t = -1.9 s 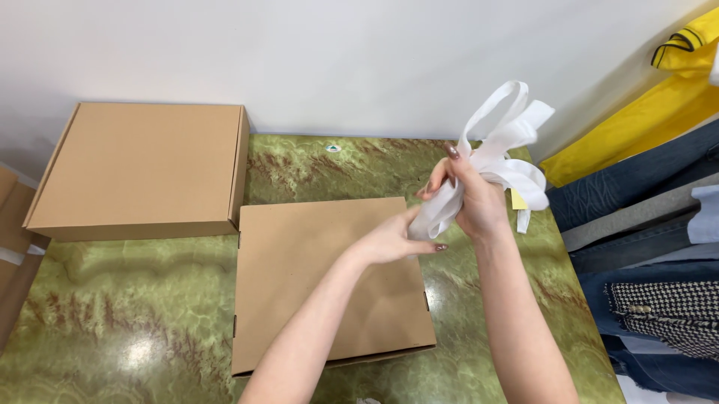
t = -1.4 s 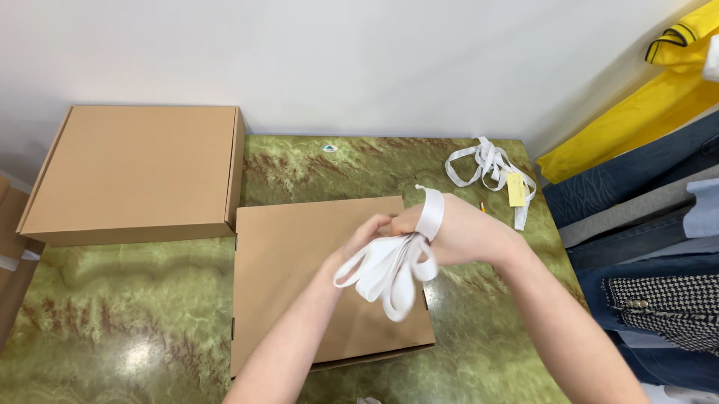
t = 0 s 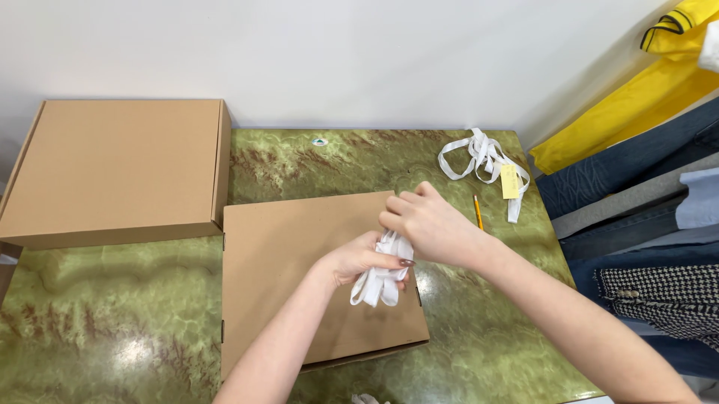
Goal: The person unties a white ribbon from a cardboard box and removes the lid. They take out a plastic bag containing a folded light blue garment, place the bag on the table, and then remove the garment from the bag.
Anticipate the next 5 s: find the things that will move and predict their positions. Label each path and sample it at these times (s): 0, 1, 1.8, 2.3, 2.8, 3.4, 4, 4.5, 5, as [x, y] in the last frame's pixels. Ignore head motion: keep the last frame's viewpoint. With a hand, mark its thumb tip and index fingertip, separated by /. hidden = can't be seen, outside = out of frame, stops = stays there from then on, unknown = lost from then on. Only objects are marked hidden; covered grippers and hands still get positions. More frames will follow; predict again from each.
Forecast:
white ribbon bundle: [384, 267] [446, 226] [495, 148] [482, 159] [485, 168] stops
yellow pencil: [479, 213] [479, 213] [479, 213] [479, 213] [485, 205] [501, 220] [478, 252] stops
brown cardboard box: [319, 283] [319, 283] [319, 283] [319, 283] [319, 283] [319, 283] [335, 277] [403, 231] [466, 166]
left hand: [407, 267]/[410, 261] [433, 257]/[425, 238] [387, 223]/[382, 215] [381, 216]/[377, 209] [373, 226]/[371, 217] [303, 252]/[293, 239] [263, 307]/[241, 318] [327, 258]/[309, 264] [390, 222]/[375, 222]
right hand: [405, 227]/[397, 229] [426, 219]/[421, 221] [492, 160]/[492, 162] [476, 166]/[496, 154] [479, 237]/[489, 236] [487, 237]/[500, 234] [415, 285]/[415, 279] [491, 245]/[494, 230] [501, 176]/[517, 119]

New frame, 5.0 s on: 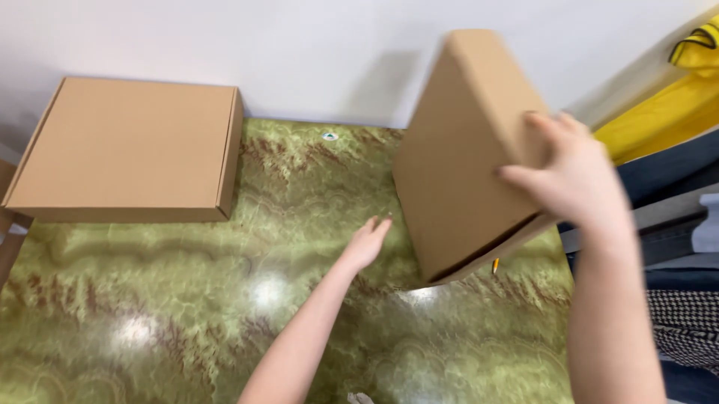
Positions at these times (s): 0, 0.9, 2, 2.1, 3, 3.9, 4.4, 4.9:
brown cardboard box: [472, 163] [380, 213] [362, 201] [360, 202] [352, 215] [349, 184] [352, 170] [353, 166]
left hand: [390, 216]/[376, 216] [316, 220]/[303, 228] [283, 239]/[273, 248] [280, 240]/[271, 249] [269, 246]/[255, 273] [274, 149]/[224, 121] [316, 249]/[298, 225] [317, 251]/[300, 229]
right hand: [506, 173]/[528, 116] [452, 185]/[481, 176] [428, 248]/[438, 251] [427, 250]/[436, 252] [420, 256]/[441, 266] [453, 130]/[469, 120] [446, 84]/[489, 59] [434, 103]/[479, 75]

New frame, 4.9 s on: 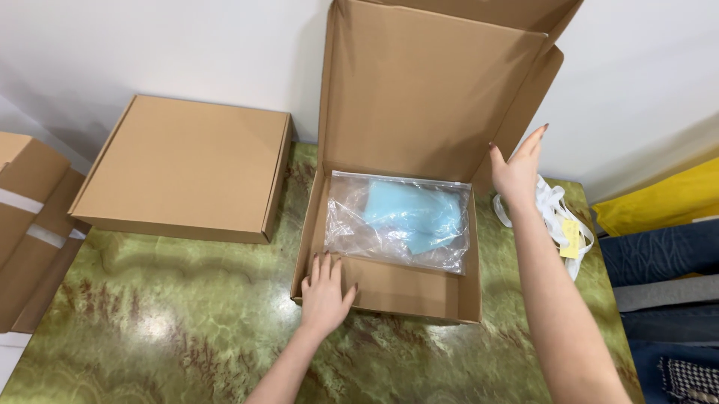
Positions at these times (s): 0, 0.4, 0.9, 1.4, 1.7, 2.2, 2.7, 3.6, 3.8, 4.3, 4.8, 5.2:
brown cardboard box: [399, 202] [399, 195] [399, 195] [399, 195] [399, 195] [399, 195] [399, 195] [399, 195] [399, 195] [399, 195] [400, 187] [397, 201]
clear plastic bag: [397, 222] [397, 218] [393, 219] [389, 231] [389, 232] [399, 244] [242, 301] [189, 317] stops
folded light blue garment: [413, 214] [412, 210] [409, 212] [396, 223] [394, 224] [403, 235] [239, 287] [197, 310] [193, 303] stops
left hand: [355, 287]/[340, 262] [352, 218]/[326, 208] [352, 220]/[344, 224] [353, 218]/[326, 221] [357, 215]/[342, 217] [354, 227]/[347, 220] [164, 301]/[165, 284] [191, 296]/[163, 281] [203, 242]/[180, 226] [336, 115]/[291, 85] [327, 107]/[325, 118] [318, 141]/[318, 147]
right hand: [492, 147]/[545, 124] [438, 223]/[461, 201] [431, 216]/[458, 212] [428, 216]/[458, 214] [431, 215]/[450, 220] [446, 230]/[454, 233] [288, 288]/[305, 265] [230, 362]/[245, 315] [303, 278]/[293, 256] [491, 144]/[545, 130] [506, 140]/[500, 154] [502, 171]/[493, 185]

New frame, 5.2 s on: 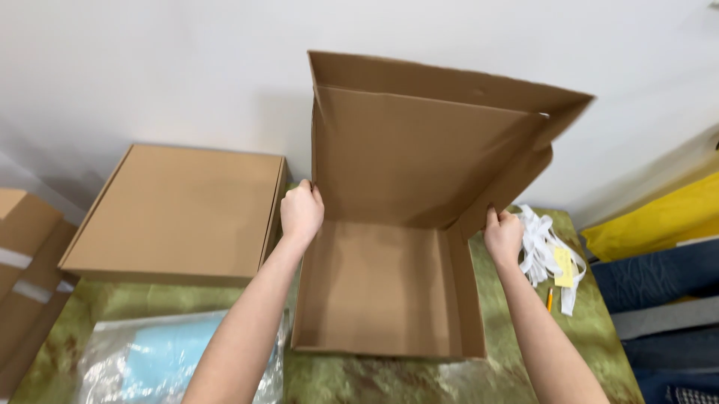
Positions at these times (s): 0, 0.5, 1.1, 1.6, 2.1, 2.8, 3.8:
brown cardboard box: [391, 241] [394, 277] [392, 297] [389, 297] [389, 296] [393, 301] [419, 293]
left hand: [312, 189]/[312, 194] [310, 298]/[288, 244] [262, 395]/[290, 333] [282, 376]/[291, 330] [352, 333]/[339, 304] [326, 334]/[305, 298] [287, 252]/[290, 278]
right hand: [490, 209]/[484, 223] [482, 285]/[488, 262] [516, 383]/[514, 332] [476, 401]/[491, 336] [405, 329]/[425, 299] [478, 332]/[504, 311] [564, 259]/[573, 294]

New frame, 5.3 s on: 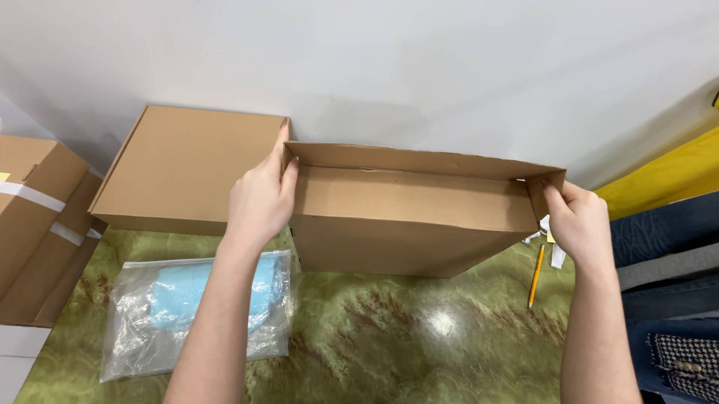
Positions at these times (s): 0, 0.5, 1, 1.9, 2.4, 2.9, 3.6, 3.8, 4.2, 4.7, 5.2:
brown cardboard box: [410, 211] [405, 217] [404, 220] [412, 263] [390, 250] [389, 249] [389, 252] [391, 251] [390, 274] [410, 310] [325, 300]
left hand: [291, 161]/[286, 120] [294, 181]/[304, 167] [377, 173]/[368, 156] [305, 221]/[287, 206] [326, 281]/[316, 266] [376, 269]/[366, 241] [324, 282]/[299, 255] [324, 284]/[297, 262] [321, 302]/[299, 281] [303, 350]/[291, 309] [168, 379]/[164, 333]
right hand: [551, 185]/[562, 214] [536, 196]/[515, 185] [399, 184]/[396, 163] [512, 243]/[522, 234] [460, 295]/[485, 274] [392, 266]/[409, 241] [441, 281]/[488, 261] [447, 289]/[463, 281] [469, 320]/[479, 311] [519, 377]/[513, 351] [446, 356]/[441, 330]

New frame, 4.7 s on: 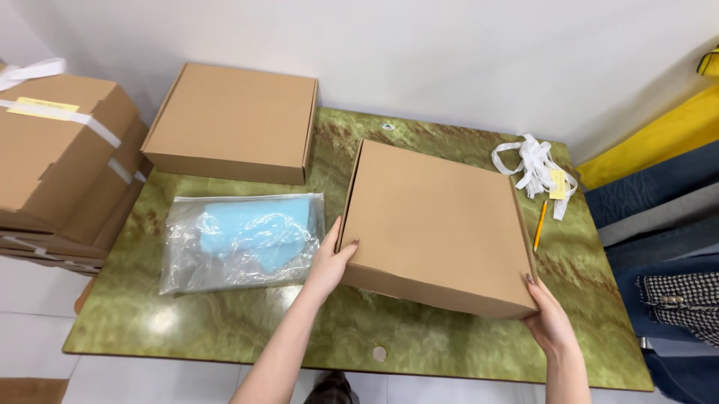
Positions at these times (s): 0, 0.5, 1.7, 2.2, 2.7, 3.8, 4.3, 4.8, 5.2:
brown cardboard box: [436, 228] [369, 209] [223, 101] [222, 93] stops
clear plastic bag: [243, 242] [243, 242] [243, 242] [243, 242] [243, 241] [383, 231] [399, 219] [402, 204] [444, 224]
folded light blue garment: [257, 230] [257, 230] [257, 230] [257, 230] [250, 227] [377, 212] [398, 200] [393, 188] [393, 186]
left hand: [354, 241]/[339, 216] [257, 241]/[244, 217] [178, 152]/[168, 123] [174, 142]/[161, 109] [165, 197]/[145, 177] [350, 238]/[336, 227] [357, 208]/[343, 221] [372, 191]/[375, 190] [468, 259]/[470, 250]
right hand: [529, 282]/[522, 266] [472, 250]/[466, 236] [244, 146]/[265, 126] [238, 139]/[261, 116] [287, 199]/[317, 194] [430, 201]/[441, 196] [430, 219]/[449, 218] [419, 192]/[424, 195] [492, 195]/[484, 194]

